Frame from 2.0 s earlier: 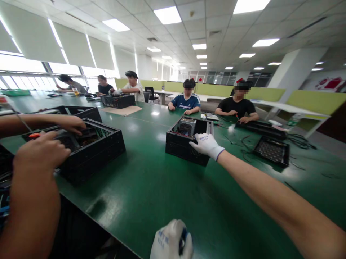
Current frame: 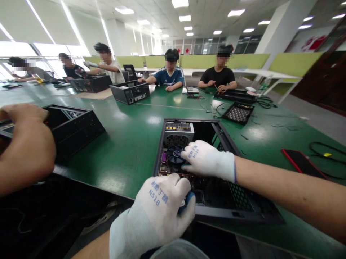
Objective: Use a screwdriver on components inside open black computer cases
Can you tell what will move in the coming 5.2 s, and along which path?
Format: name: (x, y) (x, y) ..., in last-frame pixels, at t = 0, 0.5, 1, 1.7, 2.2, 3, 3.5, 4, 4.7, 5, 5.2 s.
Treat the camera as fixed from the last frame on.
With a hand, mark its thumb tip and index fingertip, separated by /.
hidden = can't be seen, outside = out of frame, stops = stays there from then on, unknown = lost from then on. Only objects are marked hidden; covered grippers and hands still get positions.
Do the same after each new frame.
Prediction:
blue-handled screwdriver: (187, 201) (185, 202) (186, 202) (186, 201) (186, 191) hidden hidden hidden hidden hidden hidden
black CPU cooler fan with dark blue blades: (176, 155) (176, 156) (200, 151) (201, 141) (208, 142) hidden hidden hidden hidden hidden hidden
left hand: (190, 195)/(185, 200) (191, 195)/(185, 200) (190, 196)/(185, 200) (190, 195)/(184, 200) (189, 189)/(193, 180) (178, 166)/(184, 157) (179, 163)/(182, 156) stops
right hand: (184, 169)/(187, 161) (183, 165)/(182, 164) (201, 153)/(204, 153) (195, 137)/(201, 137) (206, 139)/(207, 139) (206, 142)/(206, 137) stops

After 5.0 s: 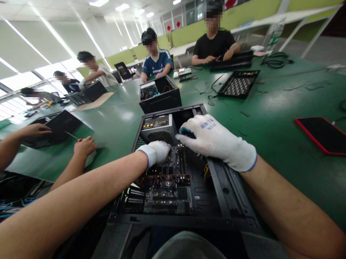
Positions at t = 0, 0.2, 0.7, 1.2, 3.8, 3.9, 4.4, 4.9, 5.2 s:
open black computer case with dark motherboard: (177, 167) (177, 167) (177, 167) (177, 167) (110, 153) (101, 154) (63, 147) stops
open black computer case with green motherboard: (159, 94) (159, 94) (159, 94) (159, 94) (159, 94) (159, 94) (158, 98) (159, 105) (160, 122)
blue-handled screwdriver: hidden hidden hidden hidden (149, 186) (147, 183) (143, 184) stops
left hand: (167, 159)/(168, 152) (167, 158)/(168, 152) (168, 161)/(170, 151) (167, 163)/(171, 154) (143, 178)/(144, 172) (149, 181)/(151, 176) (145, 180)/(146, 180) stops
right hand: (178, 137)/(183, 130) (179, 137)/(183, 130) (178, 137)/(184, 132) (178, 137)/(184, 131) (117, 140)/(118, 134) (119, 139)/(122, 132) (157, 106)/(159, 96) (156, 111)/(160, 105) (152, 131)/(161, 126)

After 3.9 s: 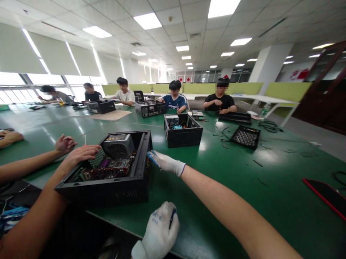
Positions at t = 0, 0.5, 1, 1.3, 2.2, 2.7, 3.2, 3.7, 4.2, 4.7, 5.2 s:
open black computer case with dark motherboard: (111, 169) (78, 151) stops
open black computer case with green motherboard: (183, 129) (182, 130) (183, 136) (189, 152) (213, 206) (214, 211) stops
blue-handled screwdriver: (172, 217) (170, 218) (170, 216) (169, 216) (208, 257) (208, 256) (209, 255) (209, 253) (209, 254) (206, 250) hidden
turquoise CPU cooler fan: (178, 127) (178, 127) (178, 127) (178, 127) (178, 127) (194, 188) (198, 185) (217, 171) (211, 168) stops
left hand: (176, 215)/(177, 209) (172, 213)/(173, 214) (172, 211)/(172, 212) (172, 211)/(172, 212) (212, 243)/(207, 247) (212, 244)/(207, 254) (211, 245)/(206, 254) (211, 245)/(206, 253) (209, 244)/(206, 254) (211, 247)/(208, 244) (206, 203)/(203, 192)
right hand: (150, 159)/(151, 152) (182, 137)/(185, 128) (183, 141)/(187, 136) (187, 160)/(193, 157) outside (209, 213)/(210, 204) (211, 202)/(206, 201) (220, 189)/(223, 188) (216, 179)/(218, 178) (213, 176)/(220, 173) (215, 175)/(218, 170)

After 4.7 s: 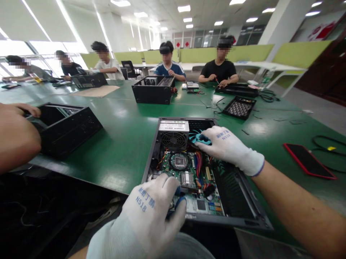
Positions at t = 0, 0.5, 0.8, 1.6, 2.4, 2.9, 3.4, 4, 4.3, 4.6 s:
turquoise CPU cooler fan: (199, 138) (197, 138) (195, 140) stops
left hand: (180, 197)/(178, 195) (187, 166)/(186, 157) (180, 166)/(184, 156) (181, 162)/(183, 156) (181, 162)/(184, 157) (181, 162)/(184, 154) unknown

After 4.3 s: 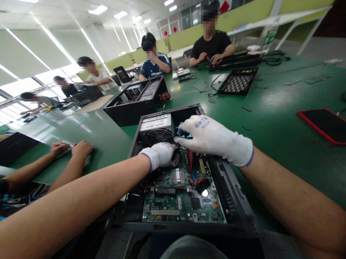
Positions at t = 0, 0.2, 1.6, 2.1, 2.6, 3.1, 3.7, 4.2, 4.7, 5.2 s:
open black computer case with green motherboard: (177, 171) (177, 171) (177, 171) (162, 167) (109, 161) (60, 149) stops
large black computer case with orange cables: (137, 101) (137, 101) (137, 101) (137, 101) (137, 101) (136, 106) (140, 106) (143, 113) (157, 132) (168, 146)
blue-handled screwdriver: hidden hidden (179, 148) (157, 187) (152, 203) (139, 181) (140, 181) (137, 180) (125, 188) (127, 174)
turquoise CPU cooler fan: (184, 133) (184, 133) (184, 128) outside stops
left hand: (173, 165)/(176, 151) (174, 166)/(177, 152) (182, 158)/(180, 148) (161, 189)/(161, 185) (152, 197)/(155, 189) (139, 177)/(142, 175) (141, 177)/(139, 171) (138, 175)/(140, 175) (128, 180)/(129, 183) (132, 167)/(128, 174)
right hand: (176, 140)/(183, 135) (177, 140)/(183, 134) (188, 129)/(193, 115) (192, 147)/(189, 128) (119, 136)/(126, 129) (126, 120)/(128, 107) (135, 109)/(137, 101) (140, 114)/(143, 108) (169, 145)/(166, 136) (204, 184)/(190, 171)

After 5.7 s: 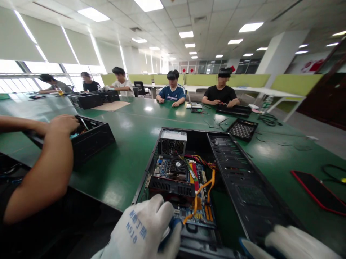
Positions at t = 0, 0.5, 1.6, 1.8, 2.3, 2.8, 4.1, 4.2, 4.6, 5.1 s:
blue-handled screwdriver: (170, 232) (172, 247) (178, 242) (178, 244) (177, 245) (176, 246) hidden hidden hidden hidden
small black CPU cooler fan: (178, 167) (178, 167) (178, 168) (179, 169) (197, 154) (194, 156) (200, 152) stops
left hand: (173, 220)/(168, 227) (173, 235)/(169, 235) (172, 234)/(168, 236) (169, 233)/(168, 236) (171, 235)/(169, 235) (171, 234)/(169, 234) (190, 177)/(187, 171) (188, 181)/(186, 174) (185, 182)/(188, 171) (186, 180)/(187, 170)

